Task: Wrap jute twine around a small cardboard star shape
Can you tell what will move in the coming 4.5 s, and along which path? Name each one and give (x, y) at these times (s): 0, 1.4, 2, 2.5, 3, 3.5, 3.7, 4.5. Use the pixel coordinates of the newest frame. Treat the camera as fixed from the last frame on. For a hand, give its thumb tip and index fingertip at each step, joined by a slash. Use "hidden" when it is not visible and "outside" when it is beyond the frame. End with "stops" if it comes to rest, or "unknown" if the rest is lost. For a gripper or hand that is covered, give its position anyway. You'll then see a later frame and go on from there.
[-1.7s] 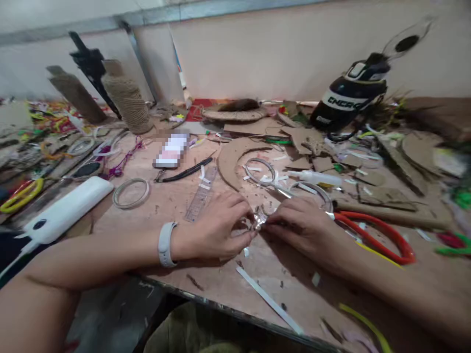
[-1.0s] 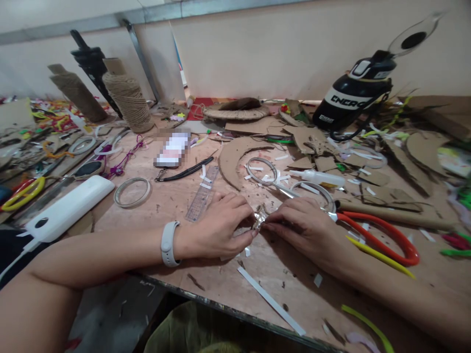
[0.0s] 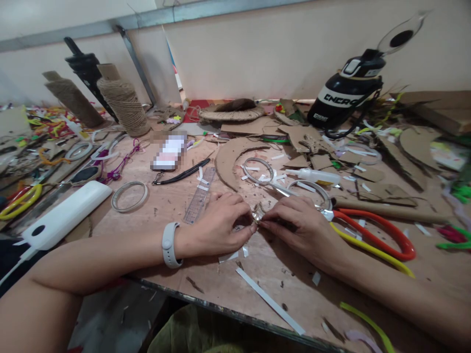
left hand: (255, 226)/(249, 224) (252, 223)/(253, 217) (251, 226)/(252, 222) (247, 219)/(248, 216) (250, 224)/(246, 221) (249, 223)/(246, 222) (253, 215)/(244, 211) (252, 227)/(247, 222)

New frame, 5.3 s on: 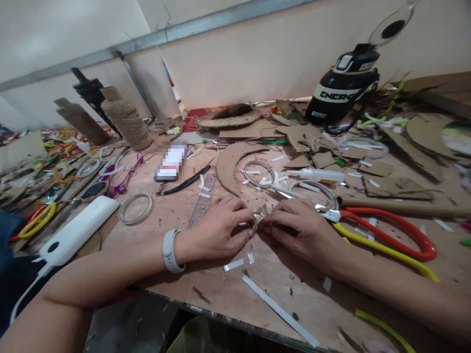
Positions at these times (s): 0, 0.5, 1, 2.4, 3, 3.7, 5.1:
left hand: (255, 229)/(252, 229) (255, 228)/(254, 226) (272, 291)/(260, 225) (256, 232)/(253, 225) (251, 228)/(251, 223) (253, 227)/(250, 224) (261, 230)/(263, 229)
right hand: (267, 222)/(261, 226) (267, 221)/(261, 226) (266, 221)/(261, 223) (265, 223)/(263, 225) (272, 222)/(265, 221) (283, 227)/(274, 230) (286, 230)/(282, 236)

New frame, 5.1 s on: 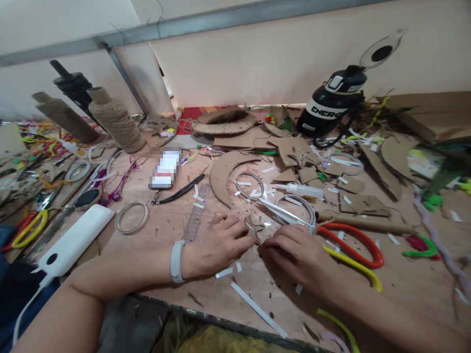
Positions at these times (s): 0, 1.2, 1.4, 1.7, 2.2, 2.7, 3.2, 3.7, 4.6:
left hand: (249, 242)/(250, 241) (250, 242)/(251, 241) (249, 241)/(253, 239) (249, 241)/(251, 239) (248, 241)/(253, 241) (250, 244)/(252, 242) (242, 242)/(246, 243) (239, 238)/(246, 236) (244, 236)/(249, 235)
right hand: (269, 245)/(265, 249) (267, 248)/(263, 252) (266, 249)/(261, 252) (266, 248)/(260, 250) (267, 247)/(262, 252) (266, 247)/(261, 251) (263, 244)/(257, 247) (259, 239)/(255, 245) (260, 234)/(257, 237)

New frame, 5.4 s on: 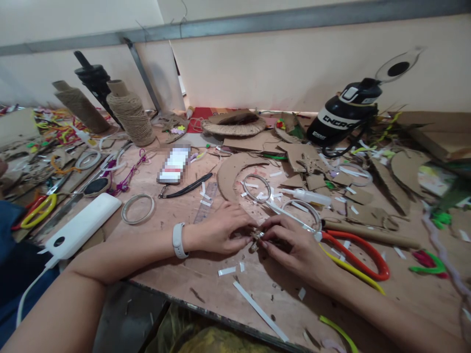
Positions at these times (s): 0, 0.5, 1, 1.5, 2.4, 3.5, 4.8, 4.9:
small cardboard star: (257, 237) (257, 242) (253, 248) (257, 250) (260, 257) (259, 258) (263, 263) (263, 263)
left hand: (252, 240)/(258, 233) (251, 243)/(256, 236) (251, 246)/(253, 239) (252, 247)/(252, 244) (252, 250)/(250, 242) (250, 245)/(255, 241) stops

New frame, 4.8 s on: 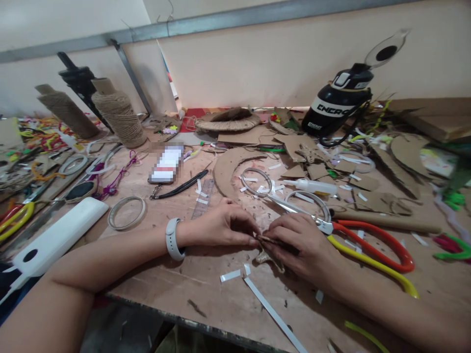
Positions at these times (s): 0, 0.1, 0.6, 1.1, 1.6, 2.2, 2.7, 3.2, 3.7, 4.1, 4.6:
small cardboard star: (268, 256) (268, 256) (268, 256) (268, 256) (268, 256) (268, 256) (268, 256) (268, 256) (281, 270) (273, 270) (278, 261)
short piece of jute twine: (262, 237) (263, 238) (261, 236) (262, 238) (267, 243) (269, 244) (272, 244) (266, 250) (272, 254) (267, 257) (267, 256)
left hand: (257, 244)/(260, 238) (257, 241)/(259, 239) (256, 239)/(257, 235) (256, 241)/(256, 240) (258, 242)/(256, 242) (261, 246)/(257, 246) (261, 247)/(259, 248) (263, 249)/(261, 249) (264, 251)/(258, 251) (266, 255)/(260, 253) (264, 262)/(262, 256)
right hand: (266, 240)/(263, 242) (265, 239)/(262, 241) (266, 239)/(264, 242) (268, 242)/(263, 244) (273, 238)/(269, 244) (276, 238)/(274, 242) (284, 239)/(277, 239) (283, 286)/(270, 239) (290, 257)/(278, 246) (278, 256)/(274, 257) (283, 259)/(273, 264)

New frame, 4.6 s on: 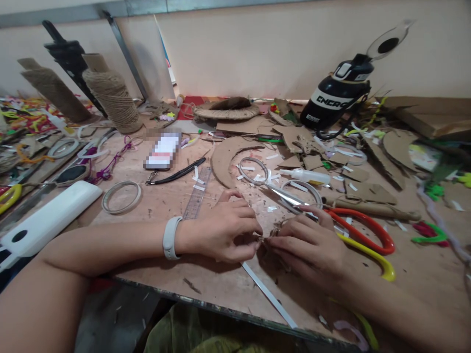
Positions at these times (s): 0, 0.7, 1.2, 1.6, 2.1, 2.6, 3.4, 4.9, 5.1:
small cardboard star: (272, 241) (277, 246) (280, 246) (279, 249) (281, 250) (282, 251) (285, 249) stops
short piece of jute twine: (262, 238) (268, 242) (268, 242) (267, 243) (269, 245) (270, 246) (271, 248) stops
left hand: (259, 244)/(257, 239) (263, 247)/(263, 243) (264, 244)/(260, 242) (266, 246)/(262, 243) (265, 248)/(262, 246) (265, 251)/(264, 247) (271, 249)/(266, 245) (271, 253)/(269, 248) (271, 253)/(269, 247)
right hand: (277, 241)/(267, 245) (282, 247)/(273, 253) (283, 244)/(269, 247) (287, 250)/(269, 254) (286, 250)/(270, 254) (288, 252)/(271, 255) (290, 251)/(272, 255) (288, 253)/(275, 256) (286, 256)/(276, 257)

